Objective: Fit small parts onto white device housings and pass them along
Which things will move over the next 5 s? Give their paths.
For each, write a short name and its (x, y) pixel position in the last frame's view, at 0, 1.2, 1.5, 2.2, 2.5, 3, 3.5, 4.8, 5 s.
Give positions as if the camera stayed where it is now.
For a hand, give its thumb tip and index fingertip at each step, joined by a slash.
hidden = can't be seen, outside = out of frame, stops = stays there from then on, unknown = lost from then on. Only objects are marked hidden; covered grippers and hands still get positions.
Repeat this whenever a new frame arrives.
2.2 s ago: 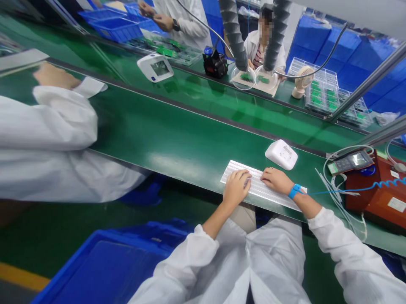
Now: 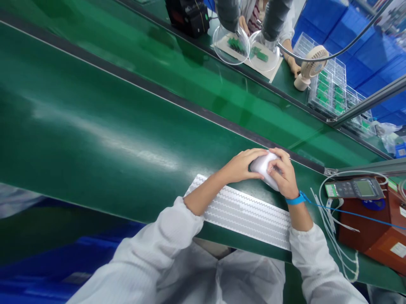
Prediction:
white plastic device housing: (266, 169) (274, 169) (275, 168) (274, 169) (273, 169) (272, 169) (272, 169) (274, 168) (275, 168)
right hand: (268, 169)/(268, 171) (252, 198)/(247, 198) (244, 205)/(237, 204) (242, 209)/(241, 209) (284, 190)/(286, 192) (284, 188)/(285, 191) (284, 188)/(285, 190) (269, 198)/(266, 198) (245, 211)/(242, 212)

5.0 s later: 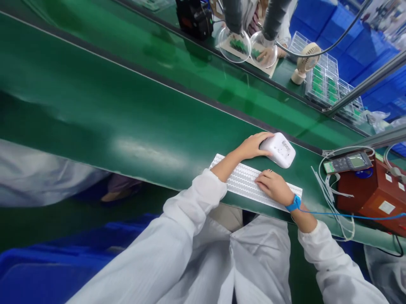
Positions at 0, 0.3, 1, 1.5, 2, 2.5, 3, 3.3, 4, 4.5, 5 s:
white plastic device housing: (278, 149) (279, 149) (278, 148) (278, 149) (278, 150) (278, 150) (278, 150) (277, 150) (271, 158) (274, 156) (275, 156)
right hand: (256, 183)/(253, 185) (258, 182)/(259, 187) (279, 168)/(278, 169) (294, 157)/(294, 157) (294, 157)/(293, 157) (293, 160)/(290, 159) (296, 161)/(289, 158) (294, 163)/(287, 157) (286, 168)/(282, 166) (279, 172)/(276, 174) (279, 171)/(276, 173)

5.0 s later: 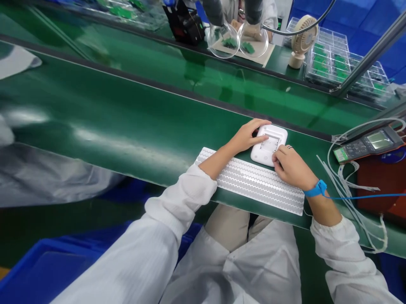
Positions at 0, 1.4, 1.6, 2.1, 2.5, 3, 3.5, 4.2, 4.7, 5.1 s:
right hand: (275, 161)/(272, 164) (277, 163)/(275, 164) (278, 164)/(276, 164) (277, 161)/(276, 163) (279, 162)/(277, 164) (277, 161)/(276, 163) (277, 162)/(277, 163) (275, 159)/(282, 161) (256, 174)/(253, 176) (246, 176)/(247, 180)

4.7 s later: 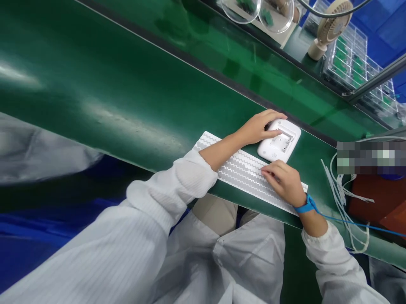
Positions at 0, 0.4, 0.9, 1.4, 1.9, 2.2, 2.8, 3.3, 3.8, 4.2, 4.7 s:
left hand: (280, 132)/(287, 120) (281, 132)/(291, 119) (283, 132)/(291, 118) (283, 133)/(291, 118) (280, 136)/(286, 126) (285, 139)/(287, 134) (287, 141)/(286, 145) (287, 143)/(284, 146) (279, 134)/(284, 118) (277, 135)/(282, 126) (277, 135)/(282, 126)
right hand: (263, 172)/(259, 174) (249, 172)/(249, 176) (255, 170)/(256, 175) (253, 169)/(251, 172) (306, 140)/(304, 141) (302, 143)/(299, 144) (291, 145)/(287, 143) (291, 144)/(289, 145) (298, 143)/(298, 144) (297, 140)/(296, 141) (295, 143)/(297, 142)

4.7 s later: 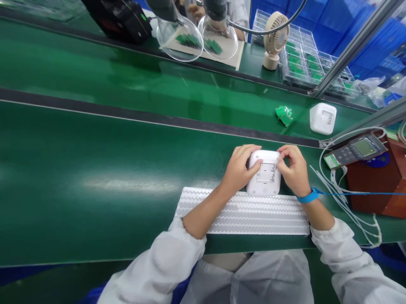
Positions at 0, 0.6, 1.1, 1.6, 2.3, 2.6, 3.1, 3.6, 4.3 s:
right hand: (279, 161)/(280, 161) (278, 161)/(282, 154) (280, 159)/(276, 152) (278, 162)/(272, 161) (277, 159)/(276, 160) (279, 159)/(278, 161) (280, 159)/(275, 160) (279, 158)/(277, 161) (277, 157)/(280, 160)

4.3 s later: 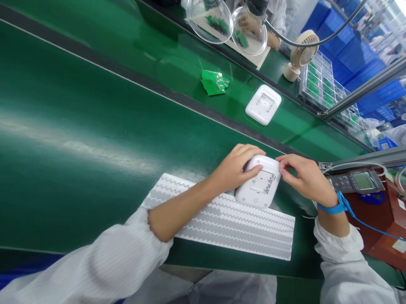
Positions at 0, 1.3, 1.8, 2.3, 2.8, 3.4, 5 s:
white plastic device housing: (259, 181) (282, 195) (273, 209) (294, 136) (305, 97) (249, 62) (249, 62)
white plastic device housing: (263, 105) (263, 105) (263, 105) (263, 105) (209, 72) (209, 80) (267, 178)
left hand: (260, 166)/(265, 156) (260, 166)/(264, 157) (260, 174)/(266, 155) (249, 150)/(243, 122) (220, 97)/(198, 63) (212, 99)/(185, 56) unknown
right hand: (280, 169)/(282, 173) (276, 170)/(277, 161) (270, 183)/(269, 179) unknown

